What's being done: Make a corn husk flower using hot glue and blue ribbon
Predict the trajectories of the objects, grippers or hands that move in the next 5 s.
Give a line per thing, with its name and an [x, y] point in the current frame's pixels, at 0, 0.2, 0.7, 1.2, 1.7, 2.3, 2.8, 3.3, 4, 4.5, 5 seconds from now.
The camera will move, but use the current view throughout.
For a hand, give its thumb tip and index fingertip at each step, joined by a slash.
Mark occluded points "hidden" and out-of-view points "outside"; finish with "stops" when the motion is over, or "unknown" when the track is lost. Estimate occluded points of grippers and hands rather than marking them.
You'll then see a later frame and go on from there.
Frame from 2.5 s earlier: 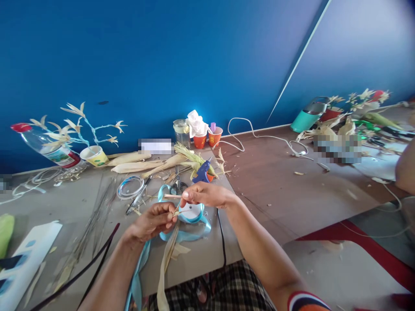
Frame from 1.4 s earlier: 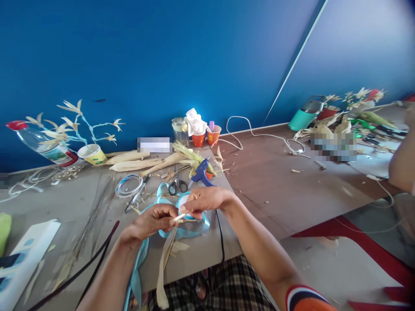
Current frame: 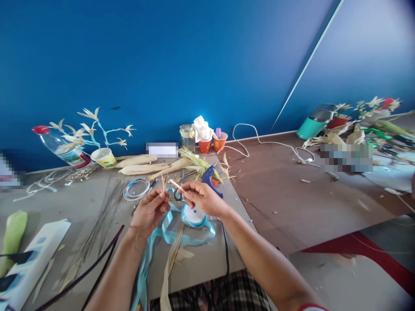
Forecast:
small corn husk flower: [163, 186] [167, 188] [171, 193] [171, 190] [170, 187] [170, 186] [175, 191] [181, 193] [184, 195] [183, 200] [185, 207]
thin wooden stick: [182, 189] [179, 193] [178, 195] [213, 198] [231, 191] [203, 190] [187, 182] [187, 189] hidden hidden hidden
left hand: [166, 193]/[165, 196] [170, 195]/[168, 198] [174, 197]/[171, 201] [171, 197]/[168, 204] [170, 195]/[168, 200] [169, 193]/[171, 199] [175, 200]/[177, 206] [178, 201]/[179, 211] [181, 203]/[181, 210] [181, 207]/[182, 212] [182, 212]/[183, 218]
right hand: [183, 193]/[180, 195] [182, 196]/[175, 186] [179, 197]/[173, 190] [185, 197]/[172, 189] [205, 177]/[195, 166] [192, 186]/[183, 179] [191, 187]/[184, 189] [191, 193]/[183, 192] [186, 195]/[194, 208] [187, 196]/[194, 202] [186, 205]/[195, 210]

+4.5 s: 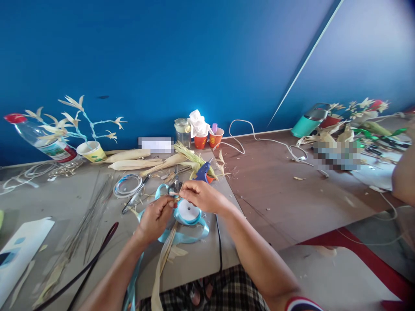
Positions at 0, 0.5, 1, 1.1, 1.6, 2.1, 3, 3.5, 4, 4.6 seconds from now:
small corn husk flower: [176, 198] [179, 205] [179, 208] [179, 208] [170, 190] [170, 186] [179, 207] [178, 206] [171, 192] [174, 194]
thin wooden stick: hidden hidden hidden hidden [193, 180] [187, 182] [178, 191] [178, 186] [177, 178] [177, 178]
left hand: [174, 205]/[175, 209] [175, 210]/[176, 216] [171, 210]/[173, 218] [172, 210]/[174, 218] [166, 198]/[169, 205] [169, 195]/[171, 200] [177, 210]/[178, 217] [176, 210]/[176, 218] [171, 197]/[171, 199] [174, 201]/[172, 204]
right hand: [180, 194]/[187, 200] [179, 204]/[189, 209] [185, 204]/[193, 210] [185, 203]/[192, 209] [197, 175]/[200, 186] [190, 186]/[187, 187] [175, 201]/[181, 203] [172, 200]/[179, 202] [177, 185]/[175, 191] [178, 187]/[181, 192]

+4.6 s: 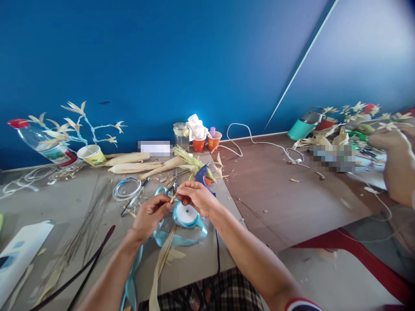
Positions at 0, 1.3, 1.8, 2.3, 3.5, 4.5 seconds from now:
small corn husk flower: [173, 197] [164, 197] [163, 200] [161, 188] [138, 185] [136, 182]
thin wooden stick: [176, 181] [209, 208] [208, 208] [211, 212] hidden hidden
left hand: [173, 204]/[171, 206] [164, 199]/[163, 204] [163, 199]/[162, 204] [160, 194]/[161, 197] [142, 192]/[144, 190] [139, 188]/[142, 188]
right hand: [177, 190]/[180, 195] [169, 200]/[166, 203] [166, 204]/[162, 207] [181, 191]/[181, 173] [180, 185]/[177, 185] [169, 177]/[165, 175]

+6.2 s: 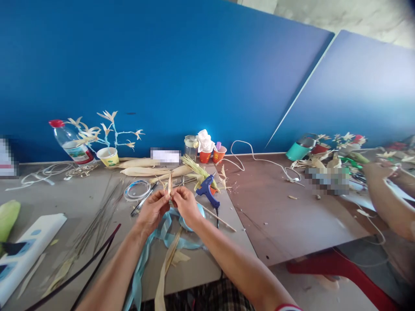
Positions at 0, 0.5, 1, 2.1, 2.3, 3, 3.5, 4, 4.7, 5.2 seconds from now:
small corn husk flower: [163, 188] [167, 188] [167, 190] [161, 186] [164, 187] [167, 186] [168, 188] [162, 194] [173, 192] [174, 192]
corn husk petal: [170, 184] [172, 184] [170, 185] [169, 185] [172, 186] [183, 182] [184, 181] stops
left hand: [170, 196]/[168, 196] [172, 195]/[170, 196] [172, 198]/[172, 197] [169, 194]/[164, 196] [172, 195]/[167, 198] [171, 193]/[173, 191] [172, 197]/[169, 198] [165, 203]/[163, 203] [177, 202]/[173, 202] [175, 199]/[171, 199]
right hand: [173, 193]/[172, 195] [172, 195]/[174, 199] [173, 197]/[172, 200] [193, 187]/[187, 180] [181, 189]/[178, 185] [179, 189]/[180, 193] [181, 188]/[182, 192] [181, 188]/[183, 193] [181, 189]/[183, 191] [184, 190]/[186, 193]

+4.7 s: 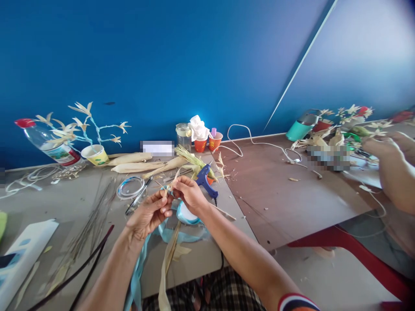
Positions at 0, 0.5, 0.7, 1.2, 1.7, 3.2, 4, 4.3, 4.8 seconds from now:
corn husk petal: [177, 175] [178, 175] [172, 182] [173, 180] [176, 176] [174, 178] [171, 181] [171, 180] [173, 178]

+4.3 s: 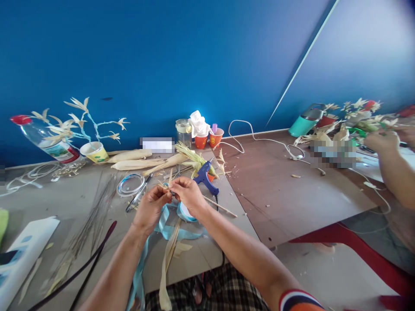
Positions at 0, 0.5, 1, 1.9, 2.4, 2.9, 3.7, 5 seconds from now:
corn husk petal: [171, 177] [172, 175] [172, 176] [170, 178] [167, 179] [161, 177] stops
blue hot glue gun: [205, 175] [205, 175] [205, 175] [205, 175] [205, 175] [201, 173] [216, 162] [217, 123]
left hand: [172, 194]/[169, 194] [170, 194]/[167, 193] [169, 193]/[167, 191] [169, 194]/[167, 192] [168, 194]/[164, 194] [163, 189]/[160, 191] stops
right hand: [169, 185]/[172, 188] [171, 183]/[173, 186] [170, 182]/[173, 186] [169, 186]/[171, 190] [175, 177]/[172, 183] [199, 166]/[197, 177] [219, 176]/[222, 161] [218, 138]/[218, 125]

